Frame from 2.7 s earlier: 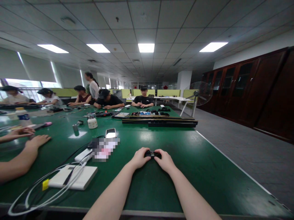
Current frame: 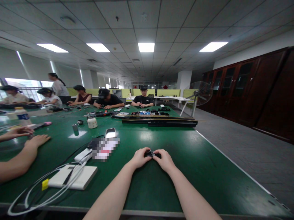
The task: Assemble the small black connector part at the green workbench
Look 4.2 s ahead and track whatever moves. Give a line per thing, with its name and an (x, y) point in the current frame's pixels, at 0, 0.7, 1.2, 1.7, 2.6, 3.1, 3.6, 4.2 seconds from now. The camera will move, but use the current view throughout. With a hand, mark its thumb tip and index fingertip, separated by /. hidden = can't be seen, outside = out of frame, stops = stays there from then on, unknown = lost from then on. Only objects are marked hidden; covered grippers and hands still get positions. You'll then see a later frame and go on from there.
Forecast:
small silver metal insert: (153, 155) (154, 155) (155, 153) (156, 151) (158, 149) (158, 148) stops
right hand: (154, 157)/(154, 154) (154, 156)/(154, 153) (155, 155)/(154, 152) (157, 153)/(155, 149) (159, 150)/(157, 147) (160, 150)/(158, 146) stops

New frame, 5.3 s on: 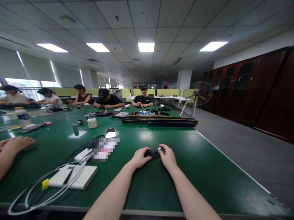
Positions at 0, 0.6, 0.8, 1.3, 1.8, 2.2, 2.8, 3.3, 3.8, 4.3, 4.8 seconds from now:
small silver metal insert: (159, 149) (154, 151) hidden hidden hidden (152, 155) stops
right hand: (160, 150)/(159, 146) (154, 154)/(153, 151) (154, 157)/(153, 154) (154, 156)/(153, 155) (155, 157)/(153, 155) (155, 157)/(154, 151) (156, 158)/(154, 151) (155, 157)/(153, 151) stops

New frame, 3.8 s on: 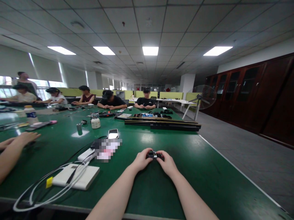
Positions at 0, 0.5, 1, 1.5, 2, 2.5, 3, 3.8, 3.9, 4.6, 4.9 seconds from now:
small silver metal insert: (155, 156) (155, 157) (155, 157) (155, 156) (156, 155) (155, 155) (158, 153) (164, 149) stops
right hand: (159, 159)/(156, 154) (157, 159)/(155, 155) (156, 159)/(155, 156) (156, 159)/(155, 155) (156, 158)/(155, 155) (157, 157)/(155, 154) (158, 155)/(156, 153) (164, 151)/(162, 146) (165, 150)/(163, 146) unknown

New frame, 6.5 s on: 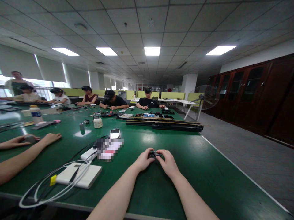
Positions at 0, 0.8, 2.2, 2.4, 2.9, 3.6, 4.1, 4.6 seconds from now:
right hand: (158, 156)/(156, 153) (158, 161)/(156, 158) (159, 162)/(157, 154) (159, 162)/(157, 154) (159, 162)/(158, 154) (159, 162)/(157, 154) stops

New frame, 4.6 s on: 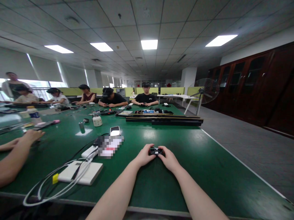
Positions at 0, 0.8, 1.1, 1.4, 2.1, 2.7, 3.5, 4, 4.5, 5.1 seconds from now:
small silver metal insert: (156, 153) (157, 153) (158, 153) (158, 153) (159, 151) (162, 148) (169, 144) (170, 143) (166, 146) hidden
right hand: (159, 155)/(157, 148) (158, 155)/(157, 151) (159, 155)/(157, 151) (159, 155)/(157, 152) (160, 153)/(157, 151) (163, 150)/(161, 146) (169, 145)/(168, 142) (170, 144)/(169, 140) (166, 147)/(165, 145) (159, 152)/(157, 148)

